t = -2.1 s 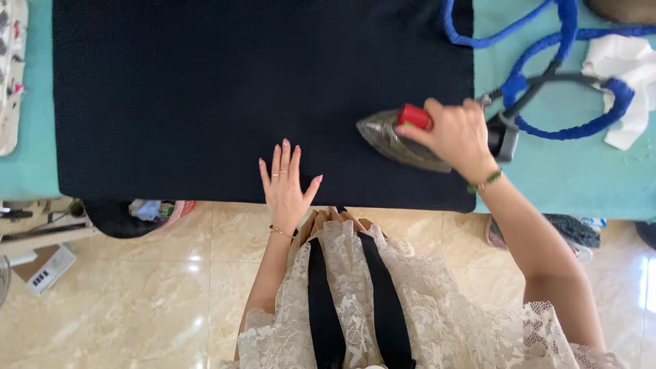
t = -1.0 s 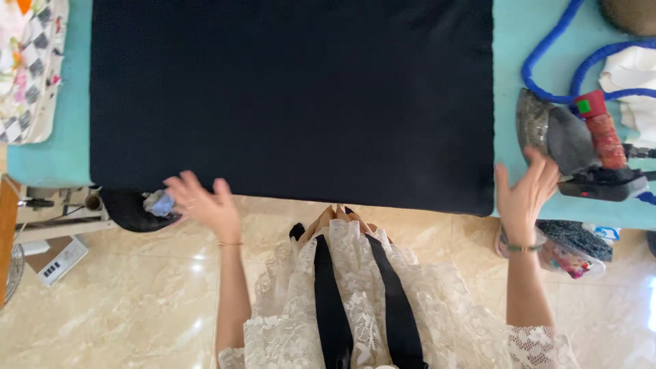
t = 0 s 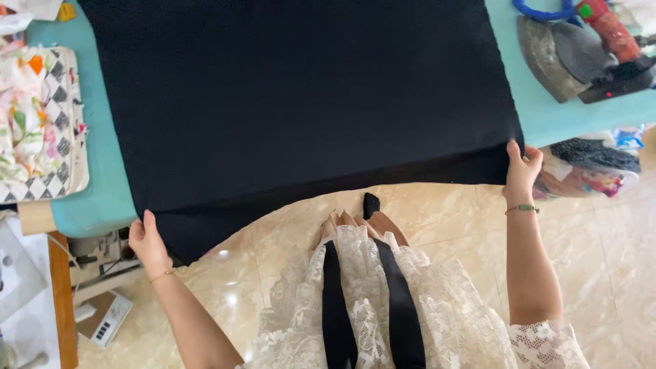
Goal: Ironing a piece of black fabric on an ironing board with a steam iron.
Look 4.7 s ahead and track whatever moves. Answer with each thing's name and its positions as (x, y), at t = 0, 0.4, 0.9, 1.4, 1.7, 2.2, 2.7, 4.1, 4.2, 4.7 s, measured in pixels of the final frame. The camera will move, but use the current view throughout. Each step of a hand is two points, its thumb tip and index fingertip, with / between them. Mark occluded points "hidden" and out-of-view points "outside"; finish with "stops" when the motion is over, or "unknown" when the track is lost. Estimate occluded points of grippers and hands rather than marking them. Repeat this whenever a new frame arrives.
steam iron with red handle: (581, 53) (581, 53) (581, 53) (581, 53) (581, 53) (581, 53) (531, 87) (413, 54) (415, 40) (405, 48)
black fabric piece: (308, 87) (304, 93) (318, 108) (326, 110) (317, 99) (236, 76) stops
left hand: (146, 211)/(153, 223) (131, 204)/(132, 212) (112, 250)/(103, 235) (183, 254)/(181, 240) (173, 241)/(158, 241) (328, 171)/(311, 145) (344, 165)/(331, 138) (342, 151)/(344, 126) (341, 151)/(343, 127) (346, 145)/(342, 127)
right hand: (514, 141)/(525, 143) (508, 129)/(503, 131) (556, 166)/(550, 166) (515, 183)/(511, 182) (495, 175)/(498, 173) (509, 132)/(530, 117) (528, 71)/(555, 56) (413, 12)/(433, 28) outside/(438, 9) outside/(431, 12)

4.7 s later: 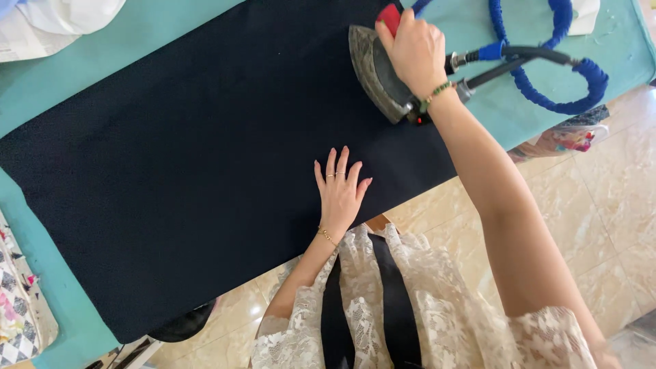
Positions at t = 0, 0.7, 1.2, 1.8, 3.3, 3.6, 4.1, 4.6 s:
steam iron with red handle: (396, 72) (395, 61) (389, 34) (380, 44) (406, 42) (416, 78) (400, 22) (409, 7)
left hand: (370, 179)/(358, 163) (375, 171)/(358, 151) (391, 146)/(384, 131) (397, 78)/(394, 77) (381, 165)/(369, 143) (383, 165)/(371, 143) (391, 167)/(385, 147) (387, 166)/(379, 146)
right hand: (378, 22)/(406, 23) (374, 10)/(401, 14) outside outside outside (392, 43)/(422, 40) outside outside

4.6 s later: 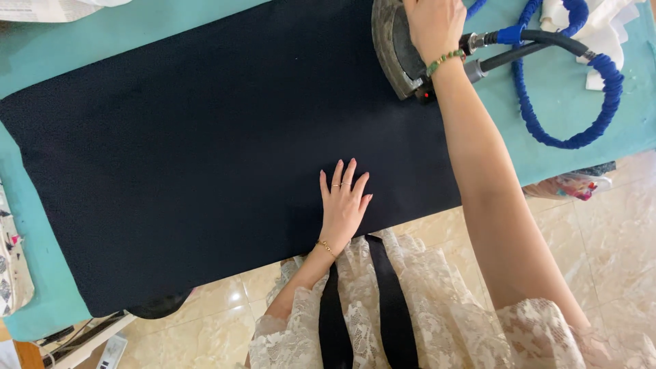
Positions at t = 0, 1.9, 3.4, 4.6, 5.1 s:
steam iron with red handle: (415, 46) (336, 8) (308, 116) (343, 76) (326, 33)
left hand: (371, 195)/(366, 174) (375, 182)/(364, 163) (357, 211)/(348, 180) (367, 194)/(358, 175) (371, 161)/(362, 145)
right hand: outside/(423, 5) outside (258, 122)/(285, 92) (291, 78)/(320, 50) unknown

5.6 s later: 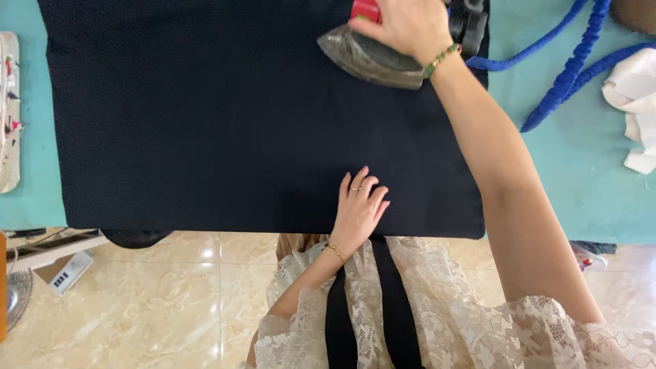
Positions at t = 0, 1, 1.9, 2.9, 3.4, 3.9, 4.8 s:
steam iron with red handle: (395, 46) (424, 56) (427, 34) (423, 126) (426, 51) (431, 61) (517, 180)
left hand: (387, 203)/(384, 191) (395, 201)/(385, 172) (397, 200)/(386, 172) (392, 202)/(390, 191) (392, 203)/(388, 189) (395, 205)/(391, 191) (399, 211)/(399, 198)
right hand: (358, 32)/(383, 11) (388, 30)/(422, 16) (393, 3)/outside (387, 119)/(423, 109) (395, 25)/(428, 9) (406, 31)/(433, 24) (487, 173)/(525, 172)

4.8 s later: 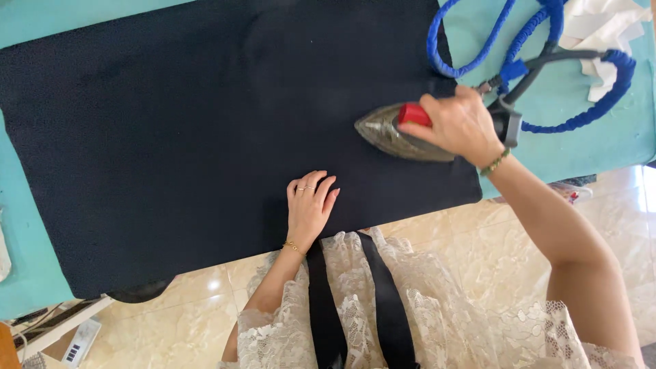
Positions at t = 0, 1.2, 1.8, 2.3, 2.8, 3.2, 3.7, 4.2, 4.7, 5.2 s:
steam iron with red handle: (428, 130) (377, 29) (406, 106) (415, 41) (421, 36) (408, 80) (365, 95) (379, 43) (400, 31) (417, 27)
left hand: (337, 191)/(333, 178) (349, 193)/(334, 162) (353, 194)/(337, 163) (354, 192)/(338, 163) (356, 192)/(339, 164) (356, 193)/(339, 166) (353, 189)/(342, 166) (347, 183)/(331, 160) stops
right hand: (401, 131)/(434, 121) outside (389, 65)/(420, 71) outside outside (400, 27)/(427, 39) (341, 52)/(372, 55) outside outside outside

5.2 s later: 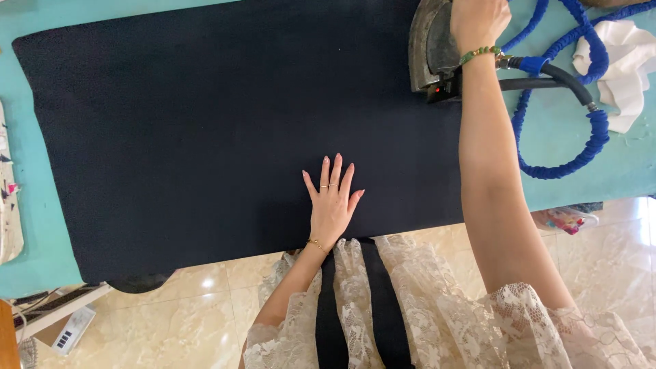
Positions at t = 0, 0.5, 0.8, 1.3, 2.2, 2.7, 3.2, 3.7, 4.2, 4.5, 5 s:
steam iron with red handle: (446, 45) (451, 54) (425, 105) (389, 131) (358, 74) (355, 52) (353, 29) (360, 94) (369, 150) (345, 109) (345, 85)
left hand: (363, 191)/(351, 165) (363, 191)/(351, 166) (360, 190)/(350, 166) (285, 194)/(260, 171) (270, 194)/(247, 177) (336, 203)/(323, 179) (343, 197)/(331, 172) (342, 194)/(335, 175) (314, 200)/(312, 188) (281, 195)/(269, 177) (172, 187)/(145, 174)
right hand: outside/(473, 0) (459, 4)/(472, 15) (419, 59)/(445, 70) (369, 94)/(400, 99) (334, 21)/(359, 27) unknown

